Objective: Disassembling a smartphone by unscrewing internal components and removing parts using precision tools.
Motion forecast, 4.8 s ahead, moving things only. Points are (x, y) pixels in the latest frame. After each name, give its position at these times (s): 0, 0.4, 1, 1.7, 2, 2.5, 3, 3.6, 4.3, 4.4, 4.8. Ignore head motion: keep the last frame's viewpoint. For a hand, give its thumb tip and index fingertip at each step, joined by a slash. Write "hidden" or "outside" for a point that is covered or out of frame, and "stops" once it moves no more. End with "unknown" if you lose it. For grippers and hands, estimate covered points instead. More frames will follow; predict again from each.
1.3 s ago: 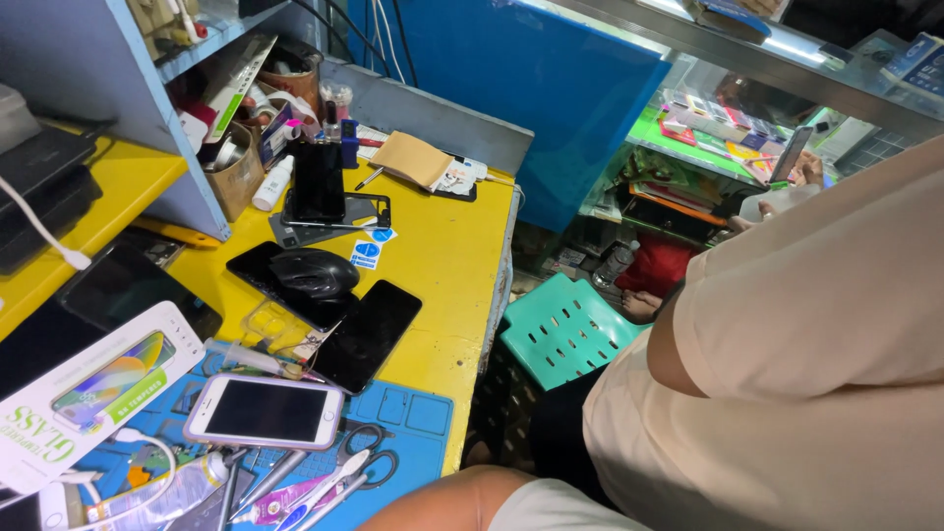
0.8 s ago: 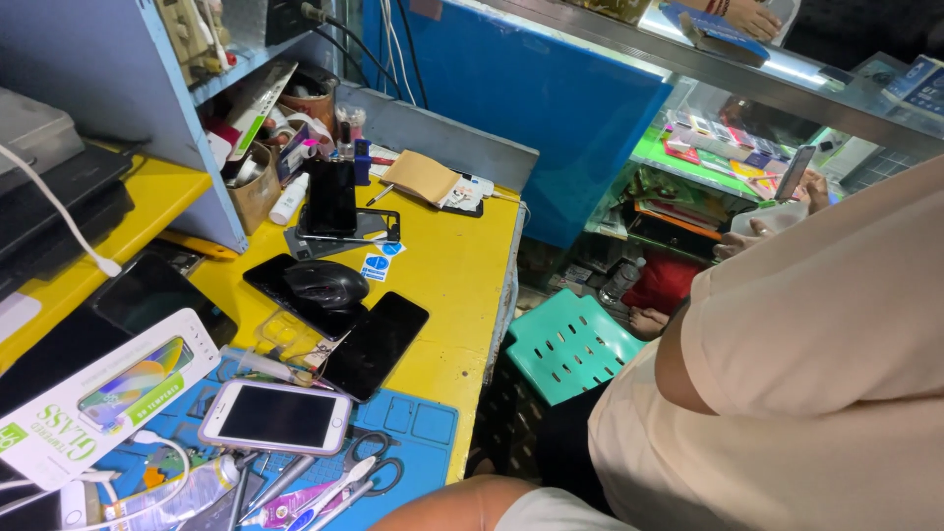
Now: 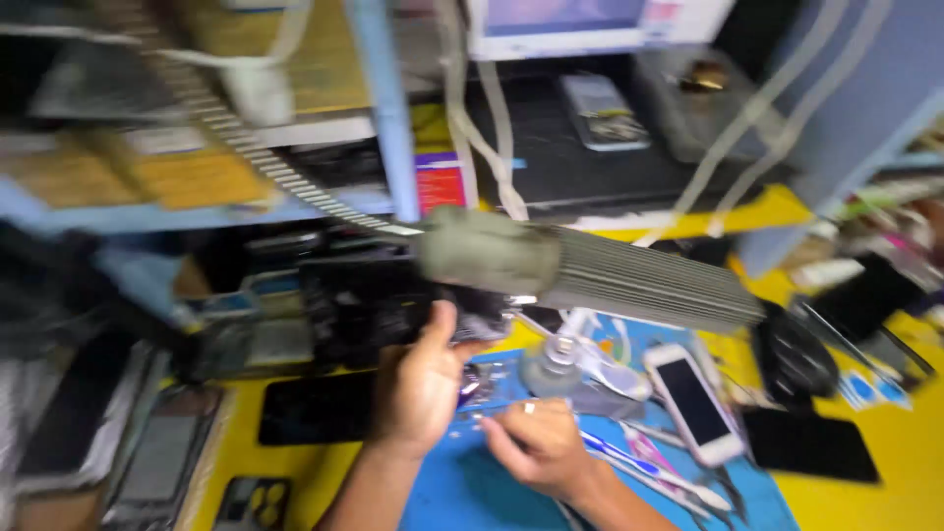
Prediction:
cracked smartphone with back cover removed: (401, 302) (417, 302) (419, 297) (417, 296) (410, 296) (408, 303) (411, 301) (415, 308) (426, 312) (430, 312) (424, 306)
white charging cable: (522, 301) (539, 283) (542, 275) (541, 270) (535, 270) (535, 282) (530, 289) (542, 301) (554, 306) (557, 304) (553, 297)
left hand: (445, 305)/(461, 296) (453, 309)/(464, 301) (452, 306)/(459, 321) (449, 302)/(458, 319) (441, 302)/(453, 323) (443, 308)/(454, 317) (445, 306)/(439, 351) (456, 315)/(457, 338) (468, 320)/(456, 365) (470, 319)/(450, 371) (463, 315)/(465, 345)
right hand: (484, 423)/(506, 444) (492, 429)/(505, 446) (492, 422)/(505, 444) (506, 404)/(523, 421) (499, 409)/(514, 427) (488, 431)/(498, 445) (484, 429)/(501, 448) (485, 427)/(503, 448) (484, 430)/(502, 451) (483, 431)/(502, 451) (490, 424)/(501, 437)

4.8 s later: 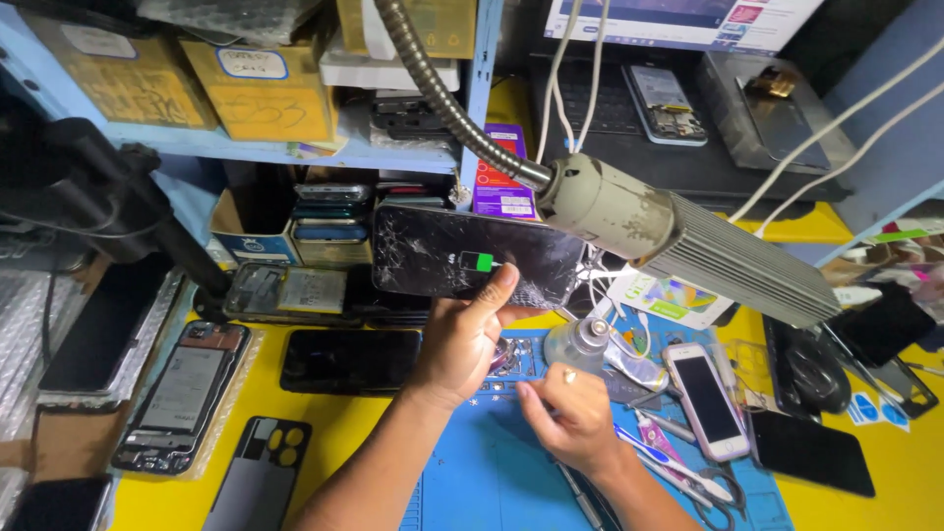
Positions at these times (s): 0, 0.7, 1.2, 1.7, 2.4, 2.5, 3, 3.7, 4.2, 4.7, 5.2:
cracked smartphone with back cover removed: (475, 260) (487, 255) (469, 289) (486, 515) (481, 499) (484, 501) outside (463, 519) (458, 509) (451, 511) (449, 506)
gray precision screwdriver: hidden (566, 470) (566, 470) (566, 470) (566, 470) (566, 470) (566, 470) (565, 461) (535, 463) (505, 459) (483, 466)
white charging cable: (593, 273) (597, 282) (627, 322) (627, 322) (627, 322) (627, 322) (627, 322) (627, 322) hidden hidden hidden
left hand: (512, 273)/(511, 303) (519, 266)/(514, 243) (515, 313)/(520, 309) (459, 464)/(497, 458) (478, 473)/(498, 460) (478, 474)/(499, 464) (439, 529)/(465, 512) outside/(462, 507) outside/(464, 501) outside/(459, 503) outside/(459, 501)
right hand: (522, 383)/(529, 398) (591, 304)/(592, 293) (646, 346)/(650, 335) (584, 487)/(586, 478) (580, 511)/(579, 498) (578, 510)/(576, 497) (596, 480)/(596, 466) (575, 482)/(581, 474) (549, 493)/(580, 444) (534, 488)/(542, 447) (522, 492)/(509, 470)

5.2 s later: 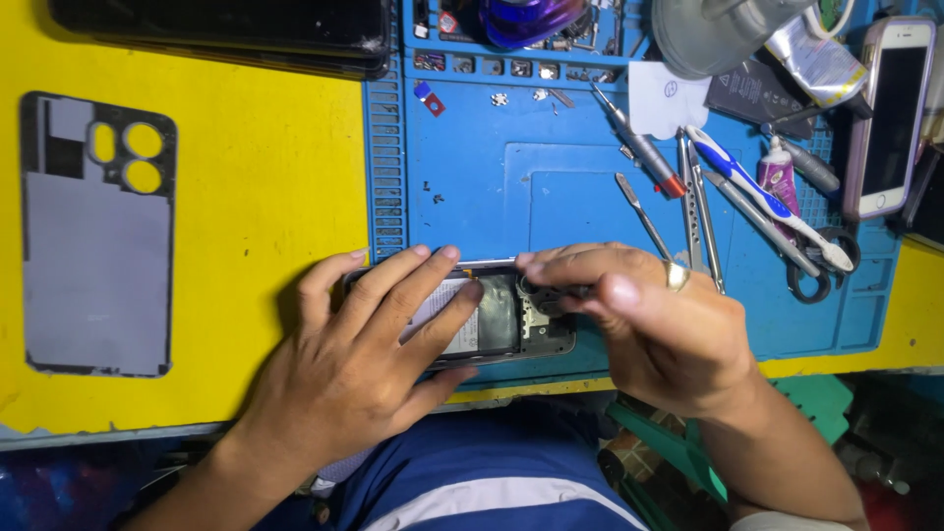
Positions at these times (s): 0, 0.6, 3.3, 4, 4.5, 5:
cracked smartphone with back cover removed: (463, 313) (479, 340) hidden (493, 336) stops
gray precision screwdriver: (572, 298) (553, 330) hidden hidden (763, 203) (755, 307)
left hand: (479, 366)/(473, 292) (553, 314)/(560, 280) unknown
right hand: (595, 300)/(605, 287) (591, 312)/(602, 297) outside (796, 208)/(874, 132) (704, 210)/(804, 126) (720, 314)/(833, 276)

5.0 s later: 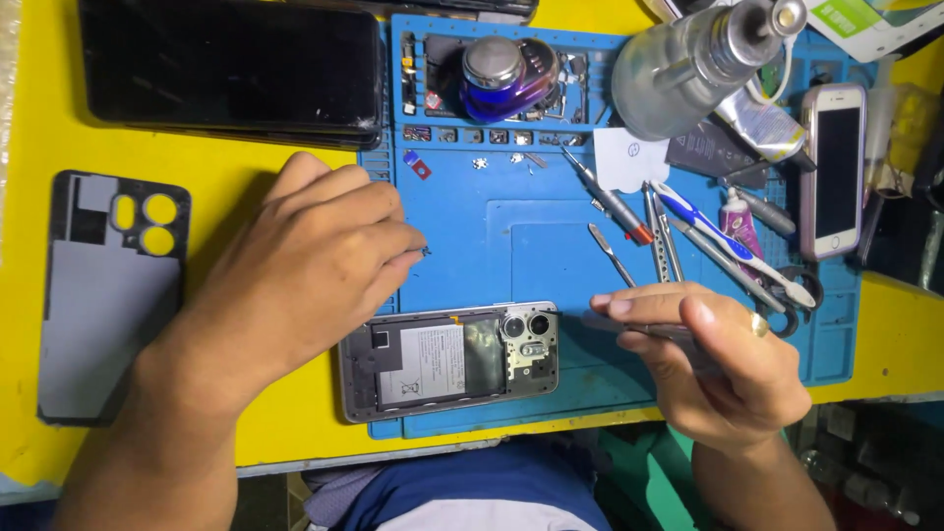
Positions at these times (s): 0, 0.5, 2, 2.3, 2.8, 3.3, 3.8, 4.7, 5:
gray precision screwdriver: (627, 326) (617, 321) (591, 323) (586, 335) (593, 329) (630, 326) (633, 324) (617, 343) (614, 342)
left hand: (412, 261)/(412, 258) (443, 281)/(431, 291) (461, 301)/(436, 312) (454, 287)/(425, 303) (447, 276)/(412, 302) (452, 287)/(427, 295) (452, 278)/(423, 295) (457, 284)/(431, 297) (458, 286)/(430, 296)
right hand: (639, 334)/(698, 301) (626, 326)/(669, 304) (611, 342)/(632, 318) (581, 422)/(619, 346) (590, 419)/(640, 336) (656, 329)/(710, 301) (659, 332)/(712, 305) (587, 385)/(635, 364) (589, 422)/(636, 361)

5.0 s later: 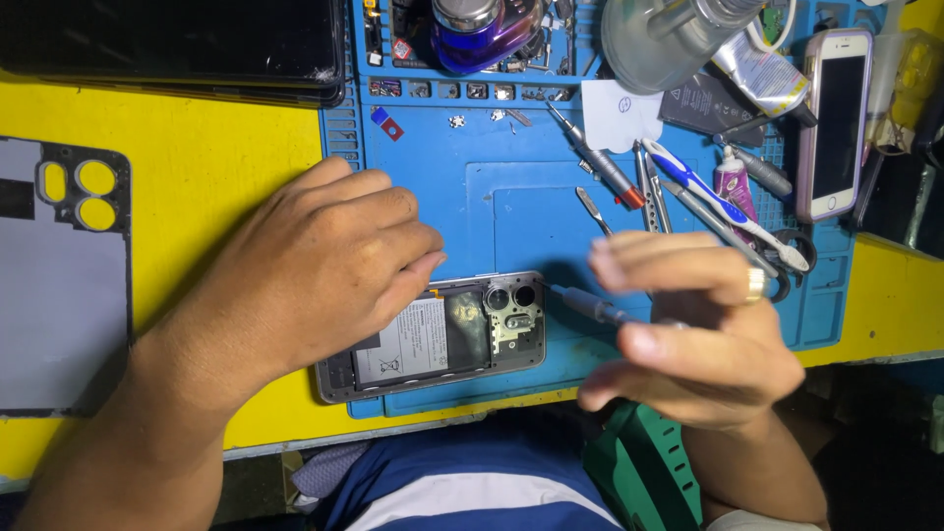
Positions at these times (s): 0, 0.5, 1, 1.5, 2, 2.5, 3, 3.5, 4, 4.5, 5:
gray precision screwdriver: (608, 311) (607, 307) (624, 308) (615, 337) (594, 336) (589, 345) (575, 351) (583, 356) (588, 350) (586, 341) (559, 364)
left hand: (439, 257)/(411, 268) (439, 256)/(399, 274) (434, 255)/(401, 272) (430, 253)/(395, 273) (434, 256)/(392, 275) (431, 250)/(385, 279) (434, 259)/(388, 285) (436, 256)/(388, 282) (436, 256)/(392, 275) stops
right hand: (581, 396)/(633, 332) (596, 404)/(657, 316) (661, 317)/(721, 296) (665, 356)/(718, 332) (633, 341)/(679, 332) (622, 350)/(653, 360) (585, 372)/(601, 380) (579, 404)/(609, 393) (594, 387)/(622, 386) (613, 360)/(631, 366) (595, 375)/(613, 378)

